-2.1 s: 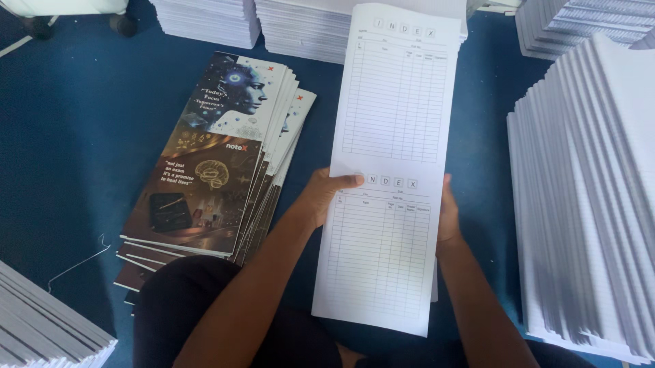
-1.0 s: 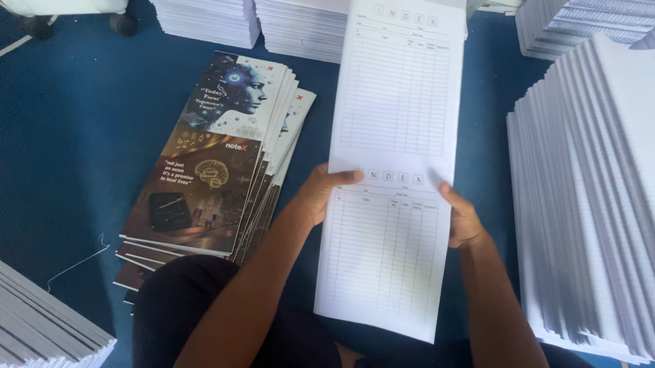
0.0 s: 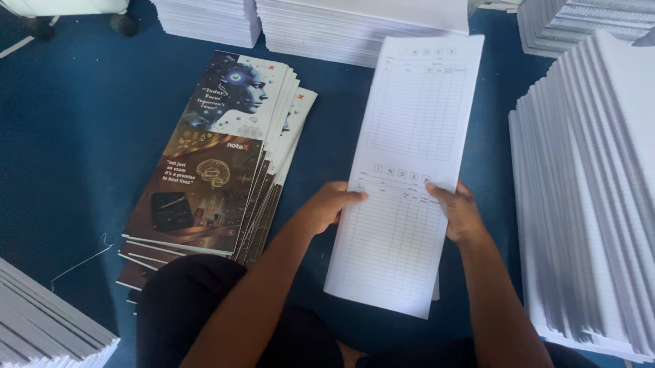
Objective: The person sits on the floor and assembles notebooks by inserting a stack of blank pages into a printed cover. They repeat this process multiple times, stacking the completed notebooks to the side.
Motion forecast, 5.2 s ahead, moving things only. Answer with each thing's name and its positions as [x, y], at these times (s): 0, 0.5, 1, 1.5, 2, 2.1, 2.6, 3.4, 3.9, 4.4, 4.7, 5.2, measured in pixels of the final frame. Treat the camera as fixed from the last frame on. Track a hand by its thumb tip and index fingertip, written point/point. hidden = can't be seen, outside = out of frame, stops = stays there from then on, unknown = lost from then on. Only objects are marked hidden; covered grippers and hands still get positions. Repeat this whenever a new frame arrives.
page bundle with index sheet: [406, 172] [400, 185] [397, 195] [397, 194] [397, 194] [398, 194] [398, 192] [397, 193] [400, 194] [422, 192] [449, 188] [476, 181]
printed noteX cover: [214, 140] [214, 140] [214, 140] [214, 140] [214, 140] [214, 140] [214, 140] [220, 143] [236, 137] [319, 154] [350, 173] [354, 176]
left hand: [365, 195]/[367, 197] [362, 220]/[358, 221] [363, 227]/[358, 226] [364, 227]/[362, 228] [365, 227]/[361, 227] [367, 227]/[360, 228] [339, 201]/[326, 207] [262, 187]/[243, 165] [278, 168]/[271, 169] [341, 194]/[338, 185] [376, 215]/[369, 205] [380, 214]/[376, 214]
right hand: [429, 186]/[430, 175] [422, 195]/[422, 189] [415, 213]/[416, 210] [417, 209]/[420, 203] [414, 210]/[417, 202] [415, 210]/[417, 200] [416, 210]/[419, 197] [416, 212]/[421, 200] [417, 211]/[422, 200] [442, 208]/[446, 195] [471, 208]/[482, 192] [496, 203]/[504, 184]

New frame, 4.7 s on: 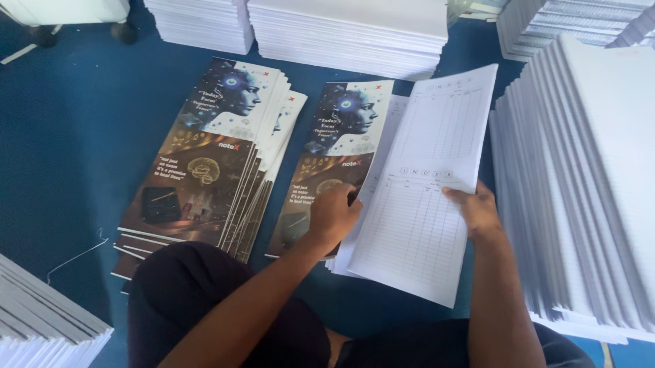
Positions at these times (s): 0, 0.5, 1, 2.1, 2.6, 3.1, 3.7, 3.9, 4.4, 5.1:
page bundle with index sheet: [427, 175] [449, 166] [439, 165] [433, 177] [438, 168] [439, 165] [442, 161] [442, 161] [440, 160] hidden
printed noteX cover: [334, 158] [338, 163] [342, 159] [387, 172] [382, 167] [384, 159] stops
left hand: [360, 200]/[354, 191] [364, 201]/[361, 201] [369, 196]/[367, 198] [410, 214]/[401, 218] [339, 173]/[341, 164] [336, 168]/[346, 161] stops
right hand: [445, 191]/[457, 178] [467, 185]/[475, 169] [457, 182]/[465, 170] [418, 191]/[419, 182] [418, 187]/[419, 175] [418, 191]/[418, 175] [421, 194]/[420, 176] [419, 194]/[420, 176] stops

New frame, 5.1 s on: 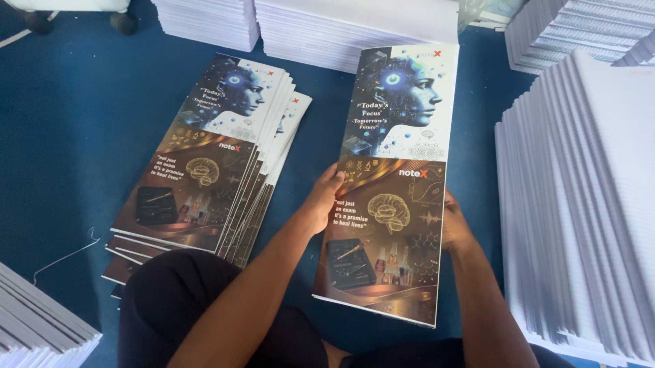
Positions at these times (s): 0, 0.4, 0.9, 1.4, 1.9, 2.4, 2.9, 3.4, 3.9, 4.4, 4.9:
printed noteX cover: [392, 164] [393, 165] [389, 166] [386, 171] [385, 172] [378, 186] [378, 187] [379, 171] [343, 161] [230, 138] outside
left hand: [341, 172]/[349, 163] [345, 174]/[353, 165] [353, 178]/[361, 176] [352, 186]/[355, 183] [351, 184]/[355, 181] [349, 194]/[350, 194] [350, 198]/[355, 197] [348, 180]/[354, 178] [304, 175]/[311, 174] [169, 158]/[187, 158] outside
right hand: [422, 199]/[422, 188] [422, 207]/[435, 194] [422, 205]/[429, 192] [422, 200]/[416, 190] [441, 186]/[423, 194] [410, 199]/[405, 199] [396, 215]/[397, 218] [403, 199]/[405, 195] [378, 193]/[376, 187] [292, 171]/[290, 168] [42, 165]/[67, 160]

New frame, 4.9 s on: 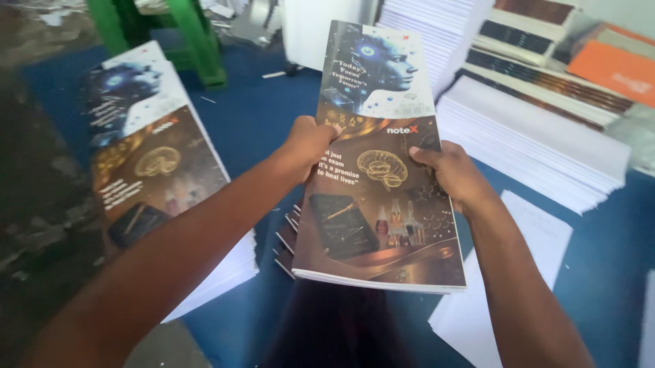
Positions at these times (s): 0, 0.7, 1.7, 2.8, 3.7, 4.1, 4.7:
printed noteX cover: [377, 125] [233, 98] [146, 129] [144, 134] [143, 136] [146, 128] [143, 122]
left hand: [338, 128]/[341, 136] [169, 111]/[178, 116] [93, 146]/[98, 153] [101, 157]/[81, 159] [90, 159]/[77, 140] [103, 140]/[86, 127] [282, 78]/[284, 77]
right hand: [413, 151]/[406, 153] [251, 116]/[253, 120] [182, 167]/[182, 145] [173, 166]/[181, 138] [183, 175]/[189, 147] [198, 148]/[211, 133] [323, 129]/[327, 132]

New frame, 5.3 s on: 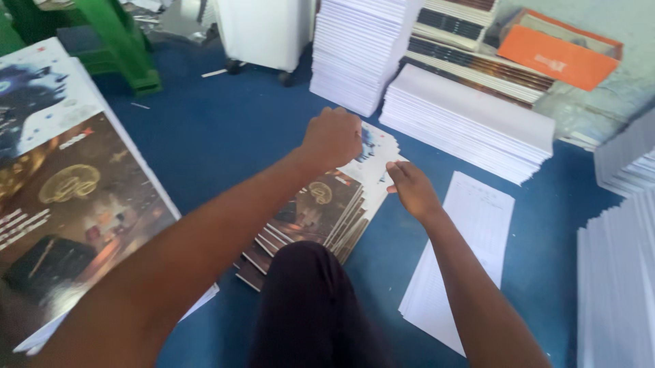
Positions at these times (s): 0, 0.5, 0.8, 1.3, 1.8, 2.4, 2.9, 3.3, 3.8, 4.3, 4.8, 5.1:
left hand: [354, 136]/[353, 138] [413, 207]/[412, 206] [435, 241]/[437, 240] [438, 298]/[444, 291] [430, 314]/[436, 301] [421, 306]/[439, 298] [434, 313]/[441, 296] [461, 269]/[451, 285] [439, 265]/[437, 267] [413, 248]/[409, 249] [408, 245]/[404, 245] [406, 246]/[402, 247]
right hand: [389, 163]/[389, 165] [455, 216]/[456, 219] [472, 265]/[482, 260] [490, 312]/[504, 318] [490, 322]/[511, 317] [493, 328]/[498, 330] [503, 304]/[504, 313] [476, 279]/[474, 281] [456, 272]/[444, 273] [465, 302]/[506, 307] [476, 308]/[512, 315] [493, 306]/[506, 314]

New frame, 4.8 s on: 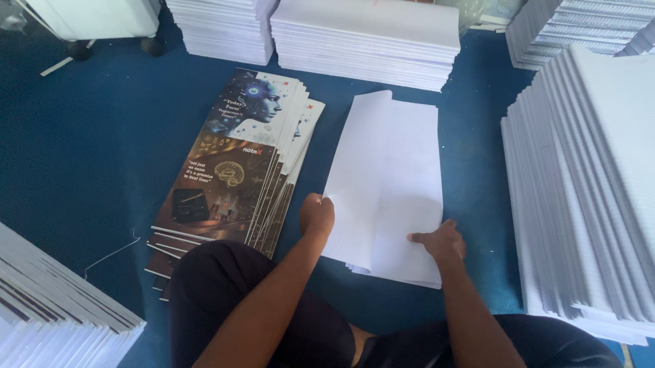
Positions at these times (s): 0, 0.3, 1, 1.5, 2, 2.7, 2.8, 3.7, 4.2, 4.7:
folded white index sheet: [381, 186] [382, 186] [401, 186] stops
bundle of ruled pages: [622, 148] [622, 148] [622, 148] [622, 148] [622, 148] [622, 148] [622, 148] outside outside outside
left hand: [325, 200]/[323, 200] [325, 201]/[324, 202] [326, 203]/[323, 203] [326, 211]/[319, 207] [343, 198]/[337, 192] [345, 203]/[338, 191] [342, 205]/[333, 192] [345, 220]/[321, 203] [343, 231]/[321, 204] [333, 219]/[318, 204]
right hand: [408, 237]/[445, 231] [426, 228]/[441, 230] [457, 231]/[470, 233] [458, 239]/[481, 239] [486, 198]/[500, 193] [618, 204]/[654, 190] [619, 207]/outside [630, 177]/[650, 195] [643, 196]/[654, 207] [650, 195]/outside

